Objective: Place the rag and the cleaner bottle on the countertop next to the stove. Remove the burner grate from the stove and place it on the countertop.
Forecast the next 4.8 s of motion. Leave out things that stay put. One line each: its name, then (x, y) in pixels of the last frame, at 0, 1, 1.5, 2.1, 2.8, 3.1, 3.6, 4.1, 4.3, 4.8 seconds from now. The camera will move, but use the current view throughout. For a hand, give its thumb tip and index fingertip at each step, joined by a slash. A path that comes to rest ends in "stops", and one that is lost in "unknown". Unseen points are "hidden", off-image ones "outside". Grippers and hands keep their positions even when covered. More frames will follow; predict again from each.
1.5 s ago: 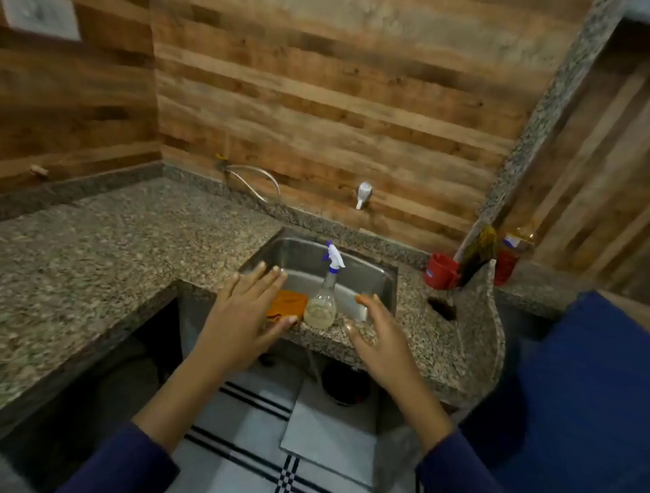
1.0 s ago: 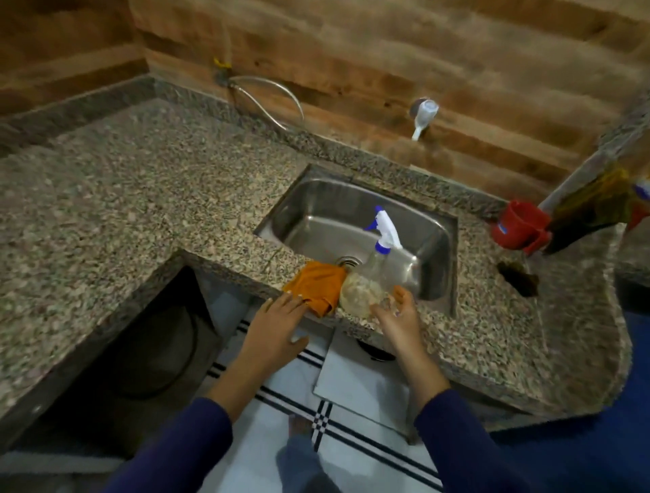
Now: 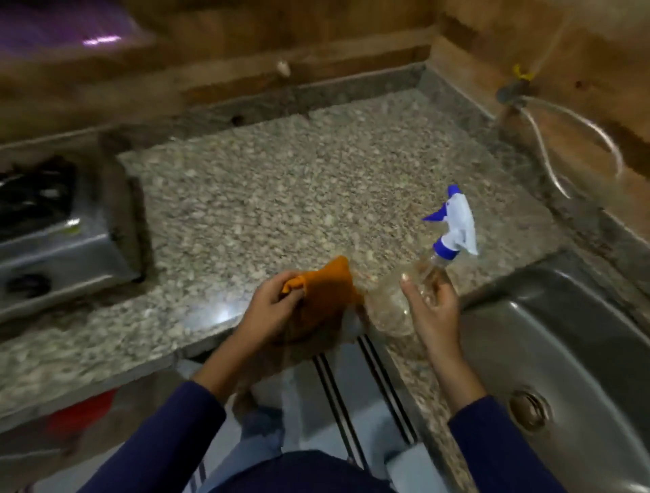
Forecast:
orange rag: (323, 293) (186, 242) (173, 241) stops
clear spray bottle with white and blue nozzle: (418, 283) (231, 210) (230, 216) stops
black square burner grate: (32, 198) (32, 198) (32, 198) (44, 202) outside outside outside outside outside outside
left hand: (304, 289)/(310, 286) (197, 278)/(195, 248) (53, 243)/(61, 229) outside outside outside outside outside outside outside
right hand: (403, 279)/(414, 266) (210, 217)/(229, 195) (120, 231)/(114, 223) (64, 211)/(67, 206) (13, 191)/(14, 187) outside outside outside outside outside

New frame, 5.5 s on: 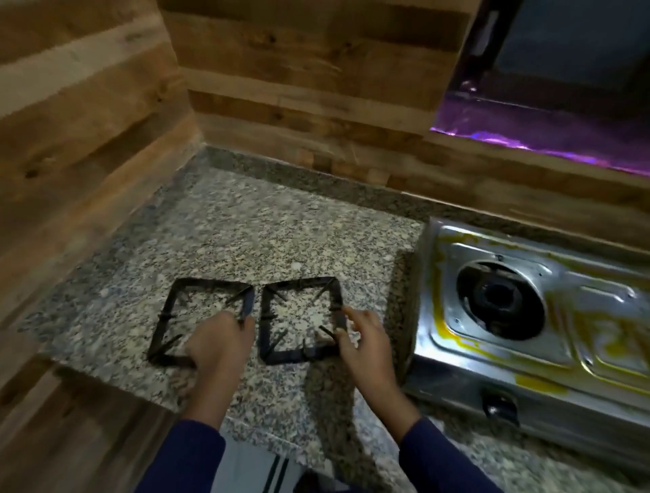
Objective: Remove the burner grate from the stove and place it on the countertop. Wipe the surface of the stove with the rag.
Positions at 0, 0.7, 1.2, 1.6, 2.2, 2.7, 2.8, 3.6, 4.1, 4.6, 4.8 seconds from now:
orange rag: outside outside outside outside outside outside outside outside (642, 415) outside outside
left hand: (250, 314)/(235, 340) outside outside outside outside outside outside outside outside outside outside
right hand: (343, 328)/(341, 305) outside outside outside outside outside outside (629, 387)/(619, 348) (644, 445)/(608, 416) outside outside

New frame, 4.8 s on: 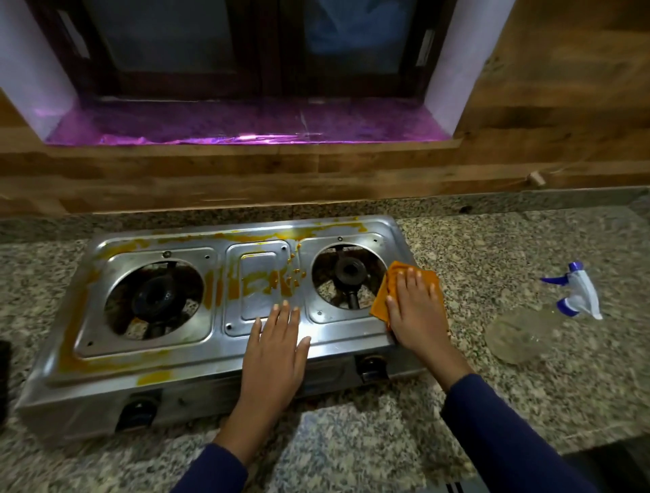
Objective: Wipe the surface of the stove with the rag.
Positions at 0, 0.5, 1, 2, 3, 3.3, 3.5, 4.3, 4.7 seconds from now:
orange rag: (402, 285) (352, 221) (273, 241) (211, 231) (207, 327) (140, 354) (72, 351) (123, 236) (191, 204)
left hand: (304, 336)/(294, 313) (305, 338)/(294, 313) (303, 345)/(294, 318) (242, 397)/(230, 358) (87, 434)/(43, 408) (15, 433)/(24, 399) outside (40, 351)/(33, 317) (34, 349)/(41, 312)
right hand: (392, 294)/(403, 272) (351, 216)/(355, 204) (266, 262)/(258, 236) (195, 243)/(195, 220) (207, 342)/(187, 313) (128, 373)/(124, 335) (56, 364)/(77, 323) (118, 229)/(135, 222) (199, 189)/(191, 193)

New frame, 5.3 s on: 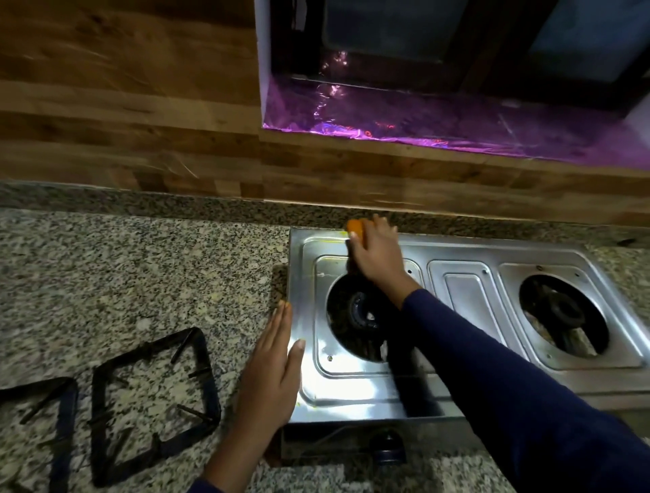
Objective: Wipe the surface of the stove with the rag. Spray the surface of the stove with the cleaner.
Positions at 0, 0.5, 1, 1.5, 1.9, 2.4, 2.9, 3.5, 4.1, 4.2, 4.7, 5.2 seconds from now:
orange rag: (355, 229) (267, 269) (444, 243) (425, 297) (331, 328) (360, 387) outside outside stops
clear spray bottle with white and blue nozzle: hidden hidden hidden hidden outside outside outside outside outside outside (646, 481) (628, 454)
left hand: (302, 343)/(290, 304) (271, 343)/(254, 305) (303, 361)/(292, 321) (301, 362)/(291, 323) (238, 334)/(273, 313) (370, 355)/(355, 324) (637, 434)/(594, 390) (643, 443)/(626, 398) (638, 444)/(627, 399) (641, 444)/(630, 399) stops
right hand: (355, 234)/(366, 228) (276, 290)/(273, 261) (447, 256)/(461, 240) (428, 314)/(438, 288) (321, 360)/(341, 322) (387, 423)/(372, 385) outside outside outside outside outside outside

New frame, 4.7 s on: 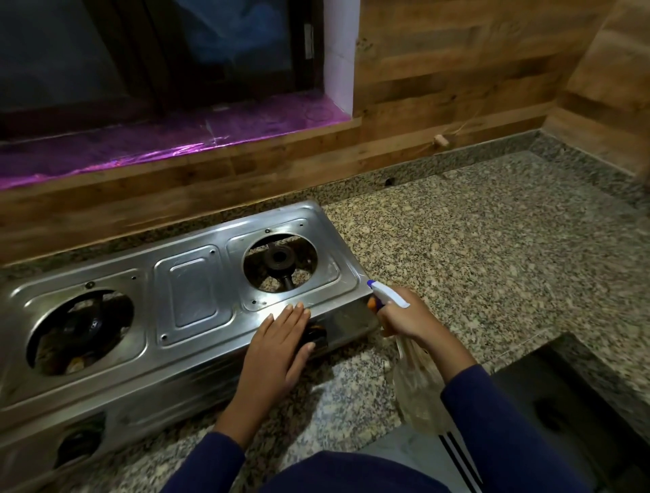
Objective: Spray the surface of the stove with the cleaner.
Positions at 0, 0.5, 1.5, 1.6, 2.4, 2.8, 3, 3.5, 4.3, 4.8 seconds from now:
clear spray bottle with white and blue nozzle: (413, 368) (382, 353) (347, 369) (341, 369) (354, 380) (366, 380) (349, 391) (246, 435) (130, 451) (87, 487)
left hand: (311, 343)/(307, 310) (312, 343)/(307, 311) (273, 361)/(262, 323) (260, 364)/(248, 328) (237, 367)/(219, 335) (239, 367)/(219, 335) (228, 377)/(204, 344) (104, 435)/(70, 410) outside outside
right hand: (387, 316)/(377, 312) (369, 306)/(368, 297) (322, 329)/(315, 316) (315, 329)/(306, 315) (313, 356)/(311, 350) (329, 350)/(319, 342) (306, 356)/(301, 354) (170, 407)/(158, 410) outside (3, 434)/outside

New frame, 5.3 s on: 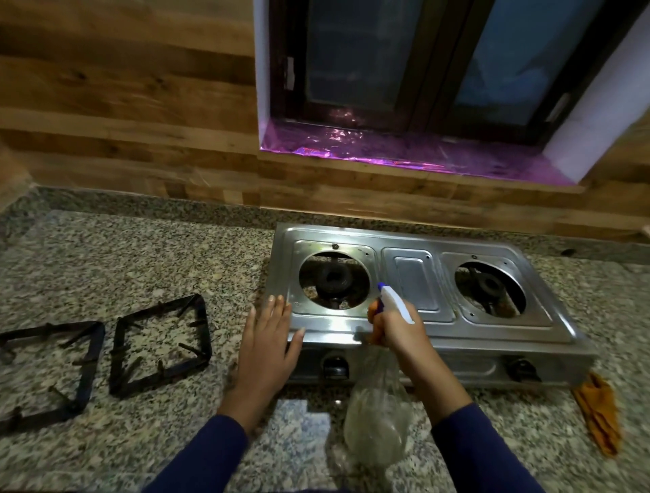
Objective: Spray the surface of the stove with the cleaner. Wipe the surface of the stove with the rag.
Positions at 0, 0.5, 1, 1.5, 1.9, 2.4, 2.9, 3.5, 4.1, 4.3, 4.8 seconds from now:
orange rag: (599, 410) (599, 410) (599, 410) (599, 410) (591, 391) (611, 330) (506, 271) (418, 237) (479, 246) (509, 282) (423, 289)
clear spray bottle with white and blue nozzle: (380, 391) (461, 413) (649, 421) outside outside stops
left hand: (300, 328)/(290, 304) (399, 352)/(386, 324) (533, 376)/(514, 343) (550, 379)/(533, 342) (544, 379)/(532, 341) (547, 376)/(534, 341) (475, 338)/(446, 311) (471, 338)/(442, 312) (470, 340)/(440, 318) (472, 340)/(441, 316) (429, 343)/(408, 315)
right hand: (375, 324)/(373, 314) (457, 337)/(463, 334) outside outside (616, 397)/(624, 385) (634, 339)/(641, 321) (522, 282)/(518, 264) (435, 248)/(433, 229) (502, 265)/(491, 239) (533, 298)/(521, 273) (426, 304)/(432, 280)

